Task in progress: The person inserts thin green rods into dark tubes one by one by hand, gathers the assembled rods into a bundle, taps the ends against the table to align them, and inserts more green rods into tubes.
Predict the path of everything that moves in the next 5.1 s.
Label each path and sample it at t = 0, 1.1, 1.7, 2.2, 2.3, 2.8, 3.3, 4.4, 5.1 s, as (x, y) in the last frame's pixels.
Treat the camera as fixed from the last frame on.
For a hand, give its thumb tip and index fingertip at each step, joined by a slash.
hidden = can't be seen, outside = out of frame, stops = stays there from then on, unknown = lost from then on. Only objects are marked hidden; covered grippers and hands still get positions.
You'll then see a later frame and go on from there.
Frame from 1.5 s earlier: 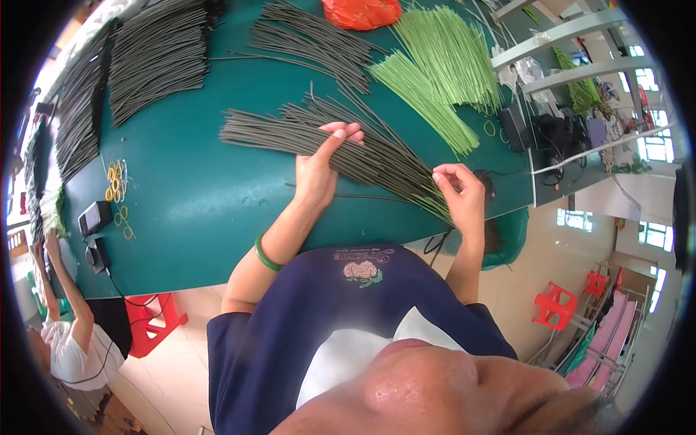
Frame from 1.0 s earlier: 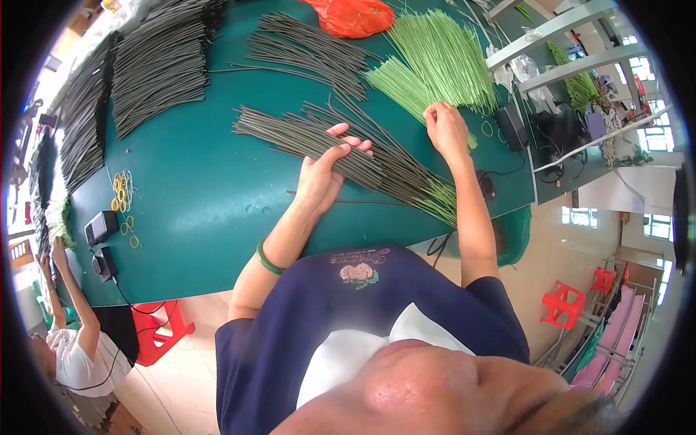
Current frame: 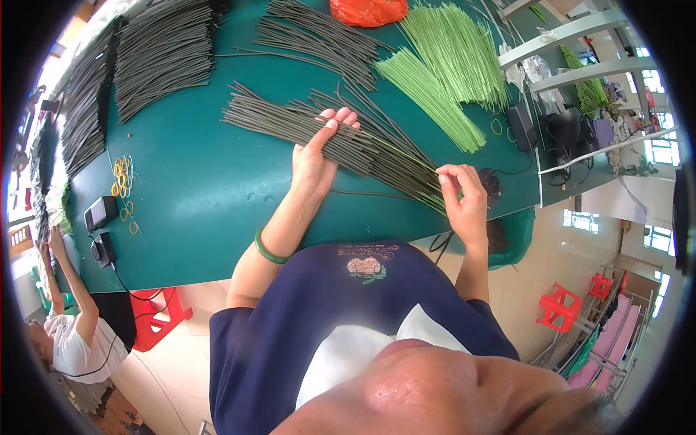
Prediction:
bundle of dark tubes: (300, 127) hidden (298, 128) (300, 129) (307, 133) (304, 137) (315, 130) (302, 127) (300, 128)
thin green rod: hidden hidden hidden hidden hidden hidden (426, 94) (417, 152) (417, 156)
right hand: (444, 176)/(442, 173) (445, 175)/(442, 172) (445, 175)/(443, 172) (439, 173)/(438, 169) (427, 167)/(424, 161) (439, 158)/(439, 155) (424, 95)/(425, 95) (427, 159)/(421, 154) (429, 162)/(422, 158)

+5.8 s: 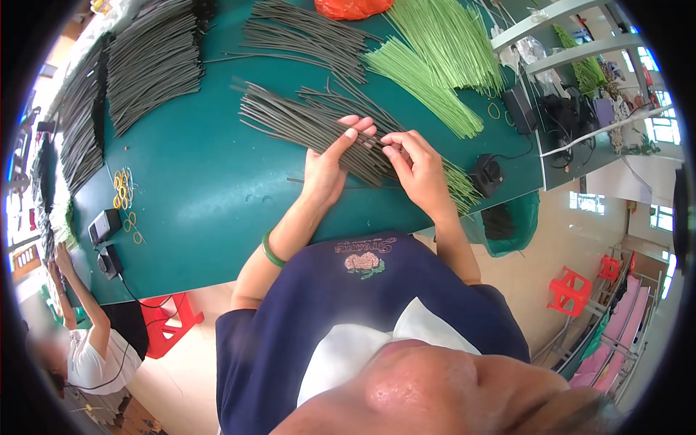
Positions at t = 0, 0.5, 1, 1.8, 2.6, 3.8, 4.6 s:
bundle of dark tubes: (312, 130) (301, 128) (304, 125) (293, 128) (289, 127) (306, 127) (299, 125)
thin green rod: hidden (422, 90) (399, 134) (415, 136) hidden hidden hidden
thin green rod: hidden hidden hidden (426, 91) (429, 150) (441, 144) hidden
left hand: (352, 132)/(353, 120) (334, 126)/(334, 114) (345, 126)/(343, 114) (339, 123)/(340, 119) (325, 116)/(322, 105) (353, 129)/(351, 118) (338, 124)/(333, 107)
right hand: (388, 150)/(387, 138) (420, 88)/(421, 84) (404, 142)/(404, 136) (425, 96)/(425, 89) (444, 153)/(439, 150) (383, 143)/(380, 129) (440, 104)/(440, 100)

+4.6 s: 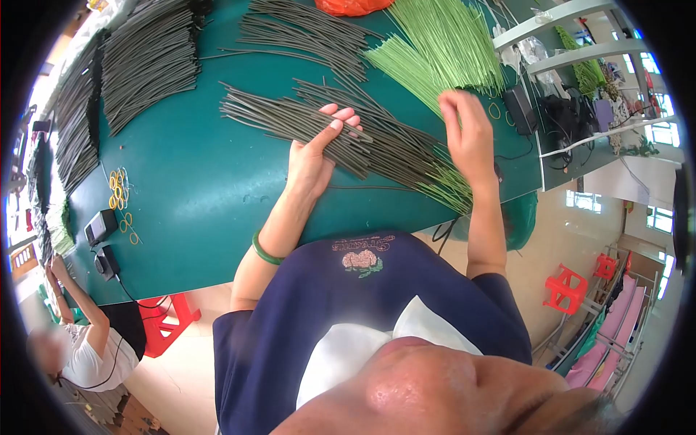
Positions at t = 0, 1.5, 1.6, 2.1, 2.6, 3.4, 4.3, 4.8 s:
bundle of dark tubes: (297, 124) (312, 130) (316, 129) (308, 129) (305, 126) (298, 124) (294, 127) (303, 130)
thin green rod: (438, 99) (446, 146) (448, 147) hidden hidden hidden hidden hidden
thin green rod: hidden hidden hidden (422, 86) (427, 74) (443, 98) (427, 149) (442, 146)
left hand: (337, 124)/(332, 105) (359, 138)/(358, 123) (362, 137)/(360, 122) (351, 132)/(348, 117) (344, 128)/(344, 116) (336, 123)/(335, 111) (335, 120)/(332, 111) (348, 128)/(349, 118)
right hand: (443, 105)/(443, 101) (391, 153)/(391, 140) (396, 150)/(396, 141) (422, 85)/(426, 87) (428, 77)/(426, 76) (447, 102)/(444, 96) (435, 155)/(432, 150) (412, 158)/(414, 139)

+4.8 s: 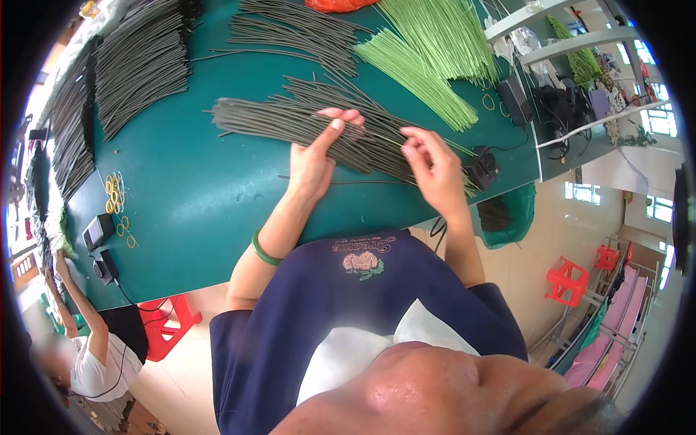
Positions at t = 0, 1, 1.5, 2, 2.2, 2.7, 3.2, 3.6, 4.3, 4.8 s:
thin green rod: hidden (443, 104) (430, 151) (411, 145) (438, 137) hidden hidden hidden hidden hidden
thin green rod: hidden hidden (417, 117) (417, 117) (417, 117) (416, 117) (425, 128) (427, 146) (425, 146) (441, 143)
left hand: (339, 122)/(339, 112) (336, 122)/(339, 115) (334, 121)/(338, 109) (348, 128)/(351, 115) (354, 132)/(365, 118) (338, 123)/(344, 114) (329, 116)/(329, 109) (325, 114)/(326, 108) (327, 115)/(327, 108) (353, 133)/(356, 120)
right hand: (405, 150)/(406, 131) (446, 110)/(446, 109) (439, 155)/(438, 152) (418, 150)/(415, 143) (379, 145)/(379, 133) (428, 128)/(428, 122) (446, 138)/(442, 133) (452, 160)/(450, 155) (450, 160)/(447, 155) (397, 139)/(394, 132)

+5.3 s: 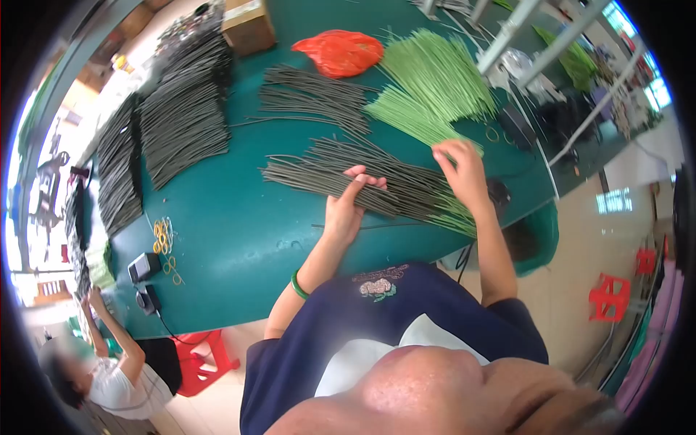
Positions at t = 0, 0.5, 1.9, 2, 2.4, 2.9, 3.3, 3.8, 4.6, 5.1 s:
bundle of dark tubes: (332, 183) (328, 181) (318, 183) (318, 184) (317, 184) (318, 184) (318, 184) (329, 185) stops
thin green rod: hidden (423, 126) (436, 185) (436, 186) (435, 184) (435, 185) (431, 179) (401, 188) (427, 195) (439, 192)
left hand: (362, 179)/(363, 172) (357, 178)/(361, 167) (341, 168)/(342, 161) (341, 168)/(343, 161) (341, 169)/(342, 161) (341, 168)/(344, 161) (343, 169)/(345, 162) (354, 175)/(356, 169) (350, 175)/(352, 169) (357, 175)/(359, 170)
right hand: (438, 155)/(437, 151) (424, 129)/(424, 130) (455, 190)/(450, 185) (453, 190)/(449, 186) (452, 188)/(447, 185) (449, 189)/(443, 185) (437, 181)/(434, 178) (430, 199)/(427, 195) (442, 327)/(428, 338) (417, 198)/(412, 187)

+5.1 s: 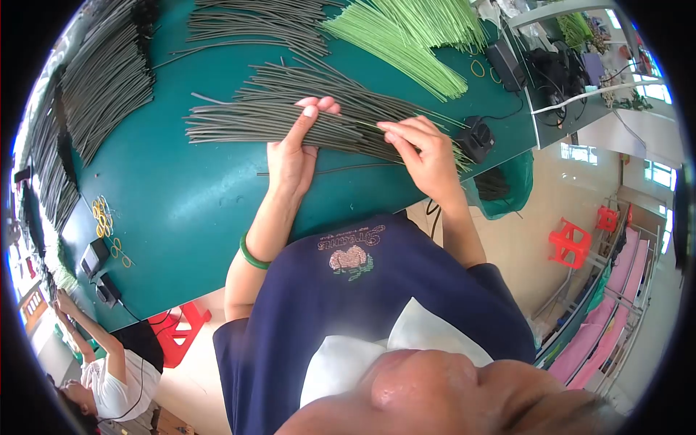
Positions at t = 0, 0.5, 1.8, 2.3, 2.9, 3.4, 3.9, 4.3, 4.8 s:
bundle of dark tubes: (276, 123) (275, 124) (258, 121) (257, 123) (257, 124) (276, 123) (276, 121) (270, 118) (261, 121)
thin green rod: hidden hidden (404, 132) (401, 131) (399, 132) (431, 117) hidden hidden hidden
left hand: (311, 110)/(314, 102) (316, 111)/(320, 104) (292, 103)/(299, 93) unknown
right hand: (390, 138)/(383, 124) (425, 124)/(421, 118) (434, 142)/(429, 136) (431, 141)/(425, 135) (426, 142)/(420, 136) (380, 122)/(380, 116) (409, 64)/(412, 61) (409, 63)/(411, 61) (420, 60)/(415, 54)

